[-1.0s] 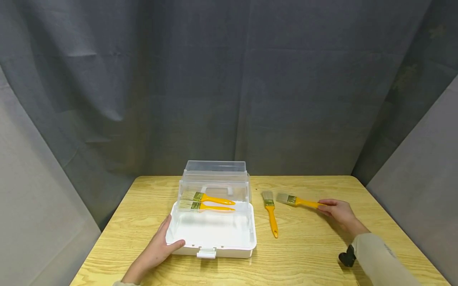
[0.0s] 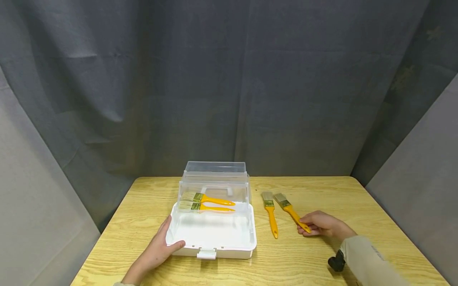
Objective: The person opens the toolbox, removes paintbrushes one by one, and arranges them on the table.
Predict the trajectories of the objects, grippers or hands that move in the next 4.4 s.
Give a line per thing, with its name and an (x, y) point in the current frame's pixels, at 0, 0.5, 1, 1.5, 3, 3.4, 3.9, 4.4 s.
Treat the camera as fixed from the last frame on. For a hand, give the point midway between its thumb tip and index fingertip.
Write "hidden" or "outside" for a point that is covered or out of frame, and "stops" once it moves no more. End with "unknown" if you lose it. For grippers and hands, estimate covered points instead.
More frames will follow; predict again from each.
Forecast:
right hand: (303, 219) (298, 219) (298, 222) (300, 222) (239, 197) (235, 200) (234, 201) (233, 197)

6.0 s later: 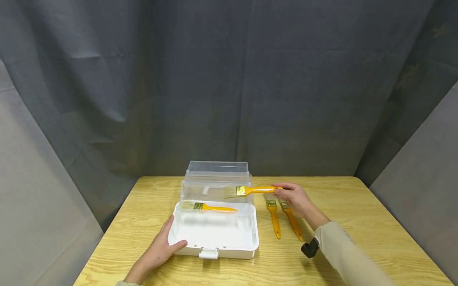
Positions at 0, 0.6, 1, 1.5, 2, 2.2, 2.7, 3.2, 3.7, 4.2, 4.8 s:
yellow-handled paintbrush: (253, 190) (287, 192) (305, 195) (321, 201) (324, 208) (321, 212) (312, 213) (309, 213) (309, 214) (304, 212) (304, 212)
right hand: (278, 186) (316, 191) (335, 196) (350, 200) (342, 211) (337, 216) (321, 222) (318, 223) (318, 223) (319, 224) (305, 210)

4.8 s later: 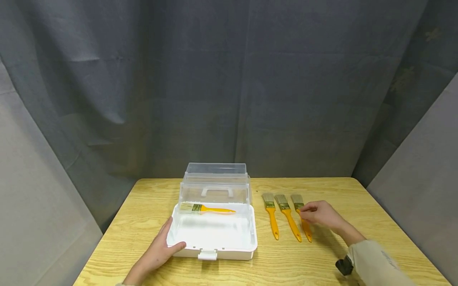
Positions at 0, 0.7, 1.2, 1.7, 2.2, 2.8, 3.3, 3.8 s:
yellow-handled paintbrush: (208, 209) (208, 209) (208, 209) (208, 209) (208, 209) (207, 208) (208, 204) (214, 201)
right hand: (303, 210) (263, 198) (244, 199) (238, 204) (236, 208) (235, 206) (229, 200) (233, 196)

